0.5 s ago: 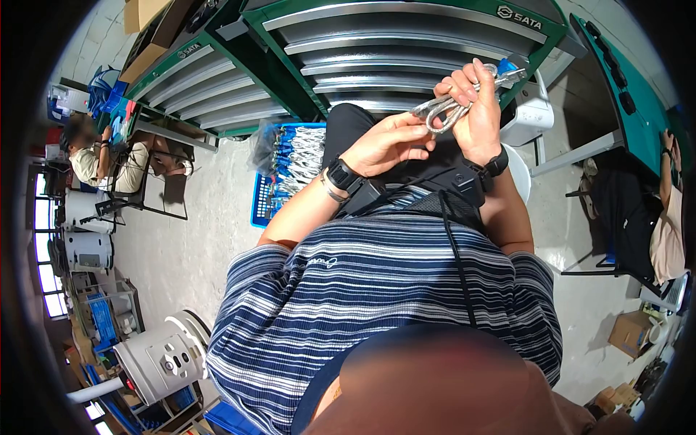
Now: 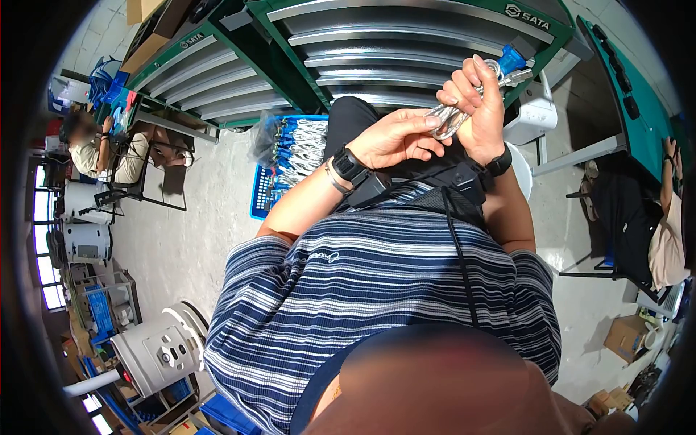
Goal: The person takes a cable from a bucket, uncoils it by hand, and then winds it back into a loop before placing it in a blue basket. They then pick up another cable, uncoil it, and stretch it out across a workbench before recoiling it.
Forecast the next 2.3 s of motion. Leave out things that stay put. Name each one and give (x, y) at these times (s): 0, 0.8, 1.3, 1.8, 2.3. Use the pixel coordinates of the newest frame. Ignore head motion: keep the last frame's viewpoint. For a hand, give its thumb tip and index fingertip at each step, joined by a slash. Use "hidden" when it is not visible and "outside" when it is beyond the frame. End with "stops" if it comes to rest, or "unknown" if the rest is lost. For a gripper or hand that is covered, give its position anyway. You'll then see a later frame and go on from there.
coiled silver cable with blue connector: (476, 94) (469, 92) (464, 84) (417, 85) (371, 74)
left hand: (430, 113)/(445, 127) (439, 143)/(449, 132) (439, 134)/(435, 113) (412, 118)/(430, 74) (388, 50)/(388, 56)
right hand: (482, 58)/(480, 85) (466, 67)/(464, 96) (446, 61)/(452, 99) (392, 116)/(407, 115) (387, 81)/(367, 98)

